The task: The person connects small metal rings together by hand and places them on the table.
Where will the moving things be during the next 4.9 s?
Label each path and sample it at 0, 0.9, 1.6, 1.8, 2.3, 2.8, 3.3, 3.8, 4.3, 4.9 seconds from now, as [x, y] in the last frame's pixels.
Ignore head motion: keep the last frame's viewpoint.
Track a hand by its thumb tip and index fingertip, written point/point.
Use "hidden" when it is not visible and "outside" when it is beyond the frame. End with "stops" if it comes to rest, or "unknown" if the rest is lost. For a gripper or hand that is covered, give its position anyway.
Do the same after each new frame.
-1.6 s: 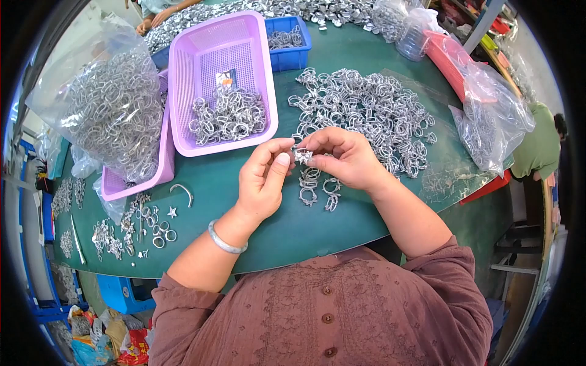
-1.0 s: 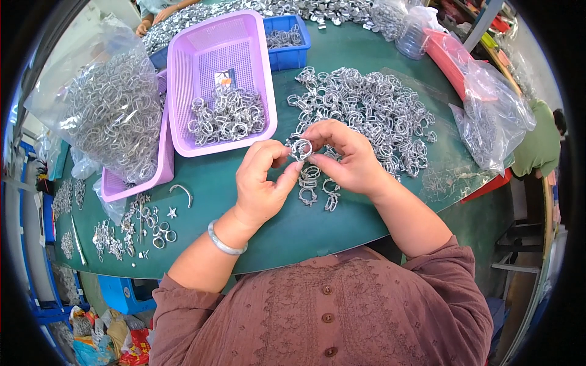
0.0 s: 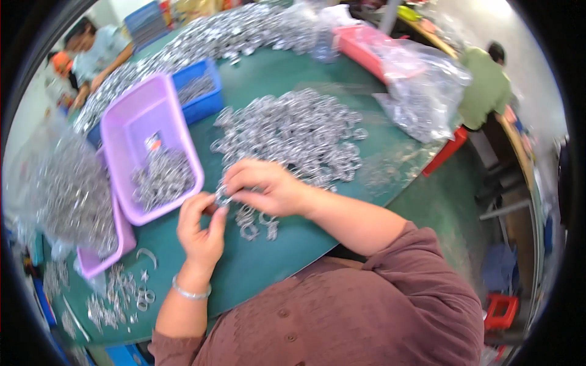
left hand: [222, 210]/[212, 199] [219, 205]/[218, 198] [233, 209]/[225, 191] [229, 209]/[223, 197] [228, 208]/[223, 198] [230, 209]/[224, 201] [232, 210]/[223, 196] [234, 209]/[224, 194] [231, 209]/[220, 190] [227, 207]/[222, 188]
right hand: [237, 199]/[231, 193] [334, 90]/[329, 79] [242, 197]/[237, 192] [238, 198]/[231, 191] [240, 202]/[233, 195] [241, 200]/[235, 193] [240, 201]/[233, 194] [242, 203]/[232, 182] [244, 200]/[229, 174] [244, 197]/[230, 178]

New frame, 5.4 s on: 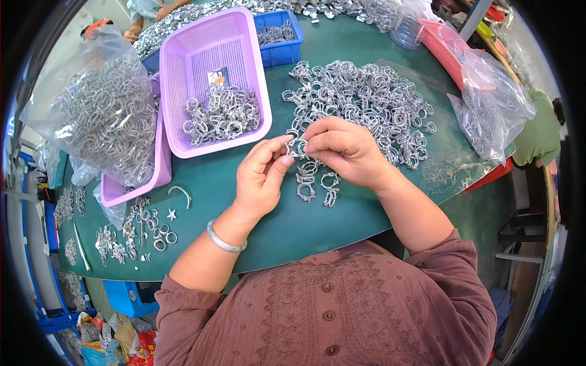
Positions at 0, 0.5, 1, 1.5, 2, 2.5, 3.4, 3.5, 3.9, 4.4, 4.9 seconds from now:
silver ring cluster with star ornaments: [306, 192] [306, 192] [306, 192] [306, 192] [306, 192] [306, 192] [301, 160] [299, 159] [302, 150] stops
left hand: [288, 158]/[290, 137] [290, 159]/[294, 142] [294, 163]/[292, 133] [293, 160]/[293, 137] [291, 157]/[293, 140] [285, 154]/[290, 144] [298, 170]/[292, 149] [300, 173]/[294, 150] [295, 166]/[288, 146] [293, 164]/[288, 146] [290, 160]/[287, 144]
right hand: [313, 154]/[310, 148] [312, 153]/[310, 143] [316, 143]/[311, 145] [317, 140]/[308, 144] [315, 142]/[307, 147] [314, 143]/[306, 150] [314, 168]/[309, 162] [312, 168]/[307, 160] [313, 160]/[310, 135] [313, 160]/[309, 130] [314, 157]/[308, 129]

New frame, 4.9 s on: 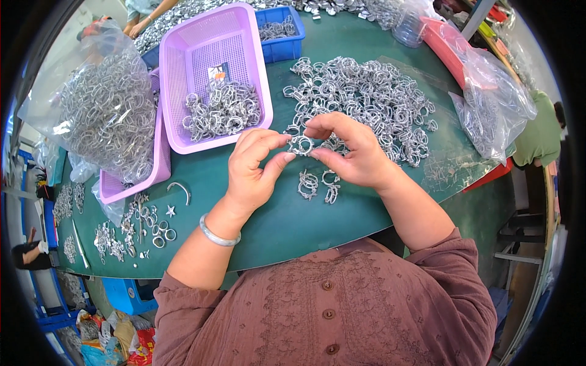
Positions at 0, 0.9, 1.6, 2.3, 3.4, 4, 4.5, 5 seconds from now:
left hand: [291, 156]/[288, 140] [289, 154]/[288, 139] [288, 154]/[287, 135] [289, 154]/[287, 140] [283, 150]/[287, 146] [288, 154]/[290, 153] [290, 153]/[289, 157] [284, 148]/[296, 158]
right hand: [316, 153]/[310, 125] [317, 149]/[320, 141] [315, 148]/[318, 141] [317, 148]/[316, 139] [315, 147]/[315, 139] stops

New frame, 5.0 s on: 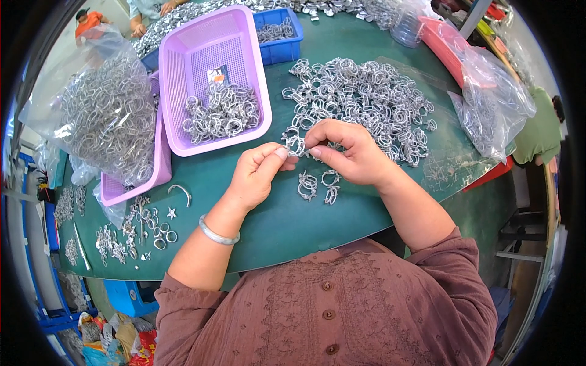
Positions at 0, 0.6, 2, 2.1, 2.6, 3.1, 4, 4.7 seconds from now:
left hand: [283, 149]/[295, 160] [270, 144]/[284, 157] [300, 164]/[291, 144] [298, 162]/[290, 143] [297, 162]/[295, 140] [294, 158]/[292, 151] [294, 162]/[294, 142] [291, 157]/[292, 139]
right hand: [315, 149]/[312, 144] [315, 150]/[308, 143] [307, 157]/[307, 143] [309, 157]/[307, 143] [307, 162]/[302, 143] [307, 161]/[309, 143] [313, 152]/[314, 147] [311, 153]/[312, 149]

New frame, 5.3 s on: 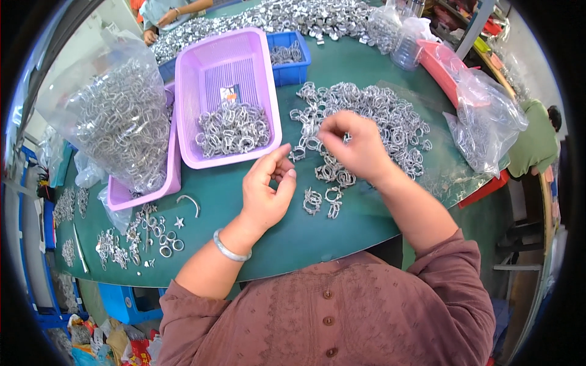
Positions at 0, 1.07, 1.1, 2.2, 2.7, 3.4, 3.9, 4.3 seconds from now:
silver ring cluster with star ornaments: hidden [321, 175] [322, 176] [339, 190] [351, 213] [339, 209] [326, 210] [330, 209]
left hand: [292, 172]/[289, 146] [313, 180]/[315, 168] [313, 180]/[316, 169] [334, 198]/[332, 171] [343, 213]/[346, 196] [332, 203]/[341, 191] [320, 207]/[327, 194] [331, 221]/[321, 182]
right hand: [323, 134]/[324, 132] [328, 204]/[324, 198] [328, 201]/[324, 198] [346, 198]/[343, 191] [356, 227]/[355, 219] [351, 220]/[348, 218] [335, 224]/[333, 223] [335, 219]/[335, 210]

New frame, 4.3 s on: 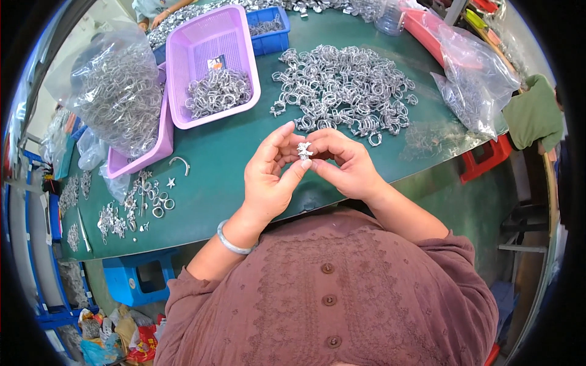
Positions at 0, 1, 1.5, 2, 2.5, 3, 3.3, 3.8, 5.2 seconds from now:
left hand: [306, 163]/[292, 124] [301, 153]/[297, 134] [290, 140]/[302, 137] [282, 136]/[299, 136] [282, 136]/[300, 137] [284, 139]/[301, 135] [295, 148]/[295, 125] [296, 154]/[291, 119] [295, 152]/[295, 114]
right hand: [311, 163]/[310, 153] [316, 148]/[316, 143] [322, 145]/[317, 139] [321, 149]/[315, 146] [319, 150]/[315, 147] [318, 147]/[315, 145] [319, 149]/[315, 138] [319, 155]/[315, 143] [315, 149]/[317, 143]

